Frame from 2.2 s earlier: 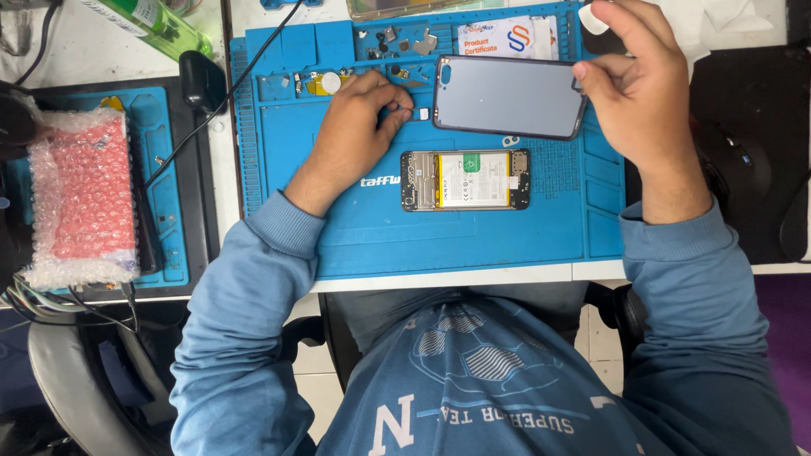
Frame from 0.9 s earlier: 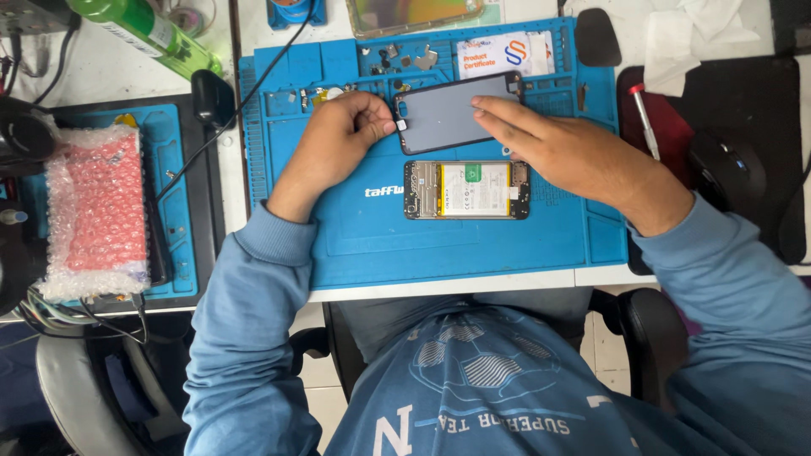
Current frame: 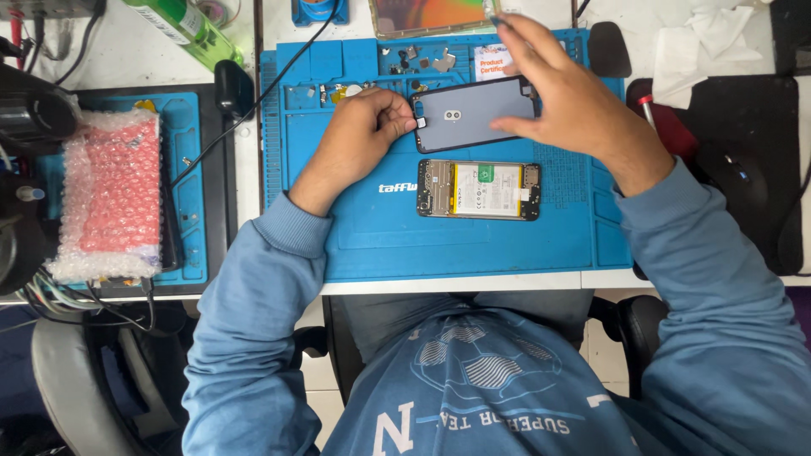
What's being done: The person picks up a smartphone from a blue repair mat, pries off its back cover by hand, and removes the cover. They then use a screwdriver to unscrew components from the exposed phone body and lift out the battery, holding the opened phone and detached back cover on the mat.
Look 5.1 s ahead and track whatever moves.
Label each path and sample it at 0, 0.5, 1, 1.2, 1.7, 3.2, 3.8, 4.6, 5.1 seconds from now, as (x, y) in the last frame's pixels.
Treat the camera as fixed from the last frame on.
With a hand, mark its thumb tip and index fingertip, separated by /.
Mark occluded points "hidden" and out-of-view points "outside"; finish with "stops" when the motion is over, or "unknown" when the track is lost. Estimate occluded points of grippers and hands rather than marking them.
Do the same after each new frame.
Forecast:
phone back cover: (475, 114) (466, 134) (460, 130) stops
black SIM card tray: (416, 123) (437, 148) (438, 155) (438, 154) (438, 154) hidden hidden hidden hidden
thin metal pry pick: (495, 20) (498, 67) (476, 145) hidden hidden hidden hidden hidden hidden
left hand: (414, 125)/(408, 120) (438, 150)/(432, 145) (435, 145)/(432, 140) (438, 176)/(436, 169) (438, 232)/(448, 178) (464, 203)/(460, 186) (462, 209)/(447, 193) stops
right hand: (495, 128)/(501, 27) (494, 162)/(498, 74) (494, 241)/(481, 153) (504, 172)/(502, 151) (540, 144)/(527, 146) (493, 199)/(497, 187) (492, 200)/(487, 190) stops

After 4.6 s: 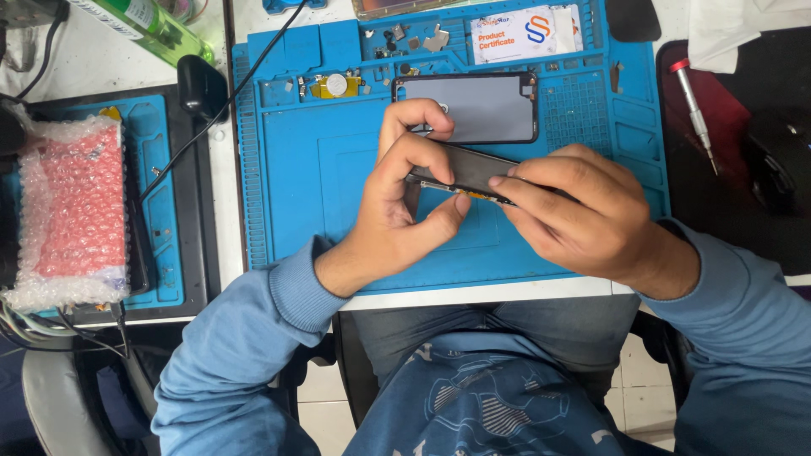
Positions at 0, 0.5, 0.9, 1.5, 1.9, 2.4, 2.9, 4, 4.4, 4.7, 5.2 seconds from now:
left hand: (465, 206)/(444, 188) (465, 205)/(441, 187) (465, 205)/(442, 187) (464, 206)/(440, 188) (471, 200)/(432, 138) (473, 196)/(436, 145) (473, 196)/(436, 145) (452, 184)/(433, 165) (461, 189)/(442, 172) stops
right hand: (501, 190)/(497, 179) (501, 192)/(496, 179) (501, 190)/(498, 180) (500, 189)/(497, 179) (499, 184)/(491, 170) (501, 183)/(490, 172) (497, 184)/(488, 172) (562, 158)/(548, 156) (504, 190)/(520, 183) stops

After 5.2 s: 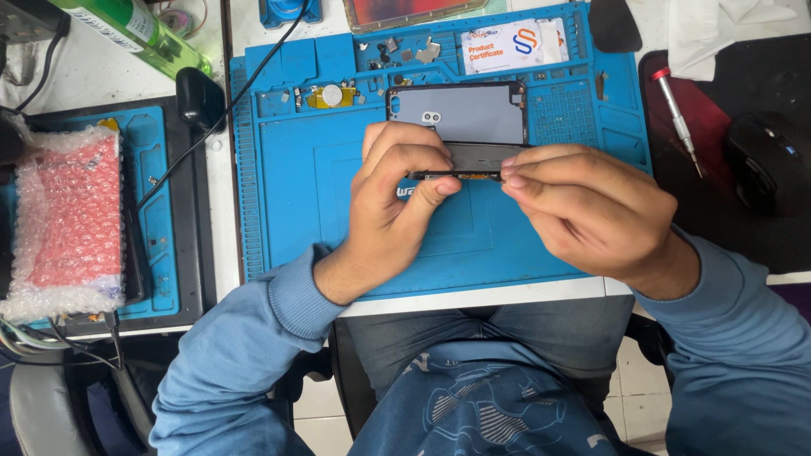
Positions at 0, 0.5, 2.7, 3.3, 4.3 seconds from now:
opened smartphone with exposed battery: (489, 162) (489, 163) (474, 181) (559, 122) (534, 221)
left hand: (462, 182)/(444, 169) (464, 182)/(445, 169) (416, 161)/(405, 153) (538, 135)/(528, 68) (483, 188)/(498, 174)
right hand: (505, 181)/(516, 180) (505, 181)/(511, 179) (492, 118)/outside (568, 129)/(522, 114) (688, 111)/(707, 81)

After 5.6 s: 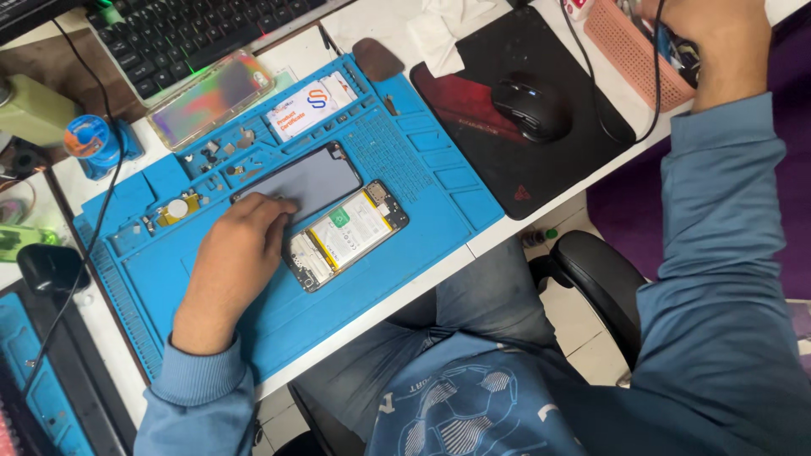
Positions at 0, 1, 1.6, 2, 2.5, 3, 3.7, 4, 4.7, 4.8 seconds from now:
silver screwdriver with red cap: hidden hidden (364, 191) (376, 207) (361, 187) (341, 154) (306, 175) (304, 192) stops
metal tweezers: hidden (487, 138) (185, 175) (226, 170) (230, 177) hidden hidden hidden (253, 210) (253, 211)
left hand: (286, 222)/(294, 207) (304, 200)/(333, 200) (182, 160)/(194, 135) (232, 167)/(230, 130) (247, 172)/(237, 132) (253, 209)/(263, 190) (309, 252)/(290, 249) (312, 250)/(292, 248) (296, 224)/(277, 226) (294, 225)/(276, 224)
right hand: (637, 19)/(648, 18) (441, 171)/(457, 143) (361, 189)/(336, 186) (377, 214)/(337, 196) (362, 188)/(344, 184) (332, 184)/(324, 150) (322, 199)/(291, 130) (305, 214)/(288, 168) (307, 194)/(283, 176) (310, 188)/(278, 178)

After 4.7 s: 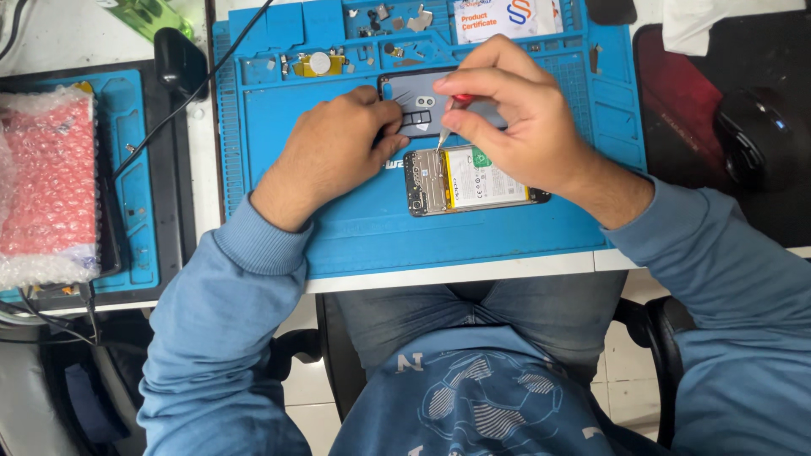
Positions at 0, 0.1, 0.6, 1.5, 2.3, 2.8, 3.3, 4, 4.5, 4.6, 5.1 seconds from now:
silver screwdriver with red cap: (450, 123) (449, 121) (455, 116) (453, 120) (467, 132) (461, 142) (460, 157) (458, 153) (460, 153) (462, 155) (492, 110)
metal tweezers: (373, 106) (373, 107) (378, 151) hidden (383, 137) (374, 123) (383, 134) (362, 161) (363, 164) (362, 164) (378, 163)
left hand: (406, 142)/(387, 135) (404, 143)/(387, 133) (408, 157)/(414, 141) (408, 163)/(408, 156) (409, 151)/(415, 143) (405, 120)/(407, 111) (415, 134)/(433, 117) (417, 183)/(426, 178) (416, 189)/(419, 186) (416, 186)/(429, 179) (424, 174)/(430, 164)
right hand: (448, 118)/(438, 85) (456, 113)/(433, 85) (472, 111)/(453, 78) (459, 115)/(445, 81) (464, 133)/(466, 83) (442, 168)/(444, 110) (459, 164)/(452, 137) (463, 163)/(448, 126) (464, 168)/(448, 132) (461, 160)/(447, 130) (485, 129)/(513, 61)

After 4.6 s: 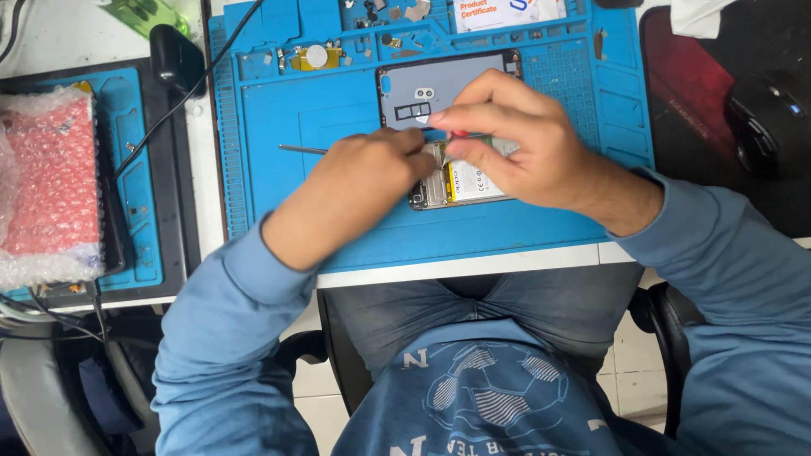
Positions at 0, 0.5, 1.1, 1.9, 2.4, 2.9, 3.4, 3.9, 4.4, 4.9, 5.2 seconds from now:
silver screwdriver with red cap: (452, 144) (484, 97) (437, 101) (425, 132) (418, 112) (418, 112) (437, 83) (434, 102) (418, 137) (423, 130) (423, 131)
metal tweezers: (355, 156) (371, 155) (341, 115) (326, 132) (320, 131) (321, 127) (337, 131) (336, 112) (335, 103) (329, 150) (331, 149)
left hand: (410, 176)/(422, 169) (417, 165)/(423, 155) (386, 114)/(395, 103) (383, 148)/(391, 127) (377, 147)/(386, 134) (384, 144)/(390, 135) (390, 145)/(396, 135) (385, 116)/(386, 107) (384, 106)/(403, 84) (379, 170)/(393, 153) (381, 170)/(397, 157)
right hand: (452, 150)/(436, 119) (477, 118)/(503, 47) (433, 117)/(437, 50) (421, 137)/(405, 114) (419, 104)/(399, 76) (424, 110)/(408, 78) (432, 103)/(446, 31) (427, 121)/(434, 51) (418, 168)/(406, 121) (425, 142)/(412, 108) (427, 127)/(409, 101)

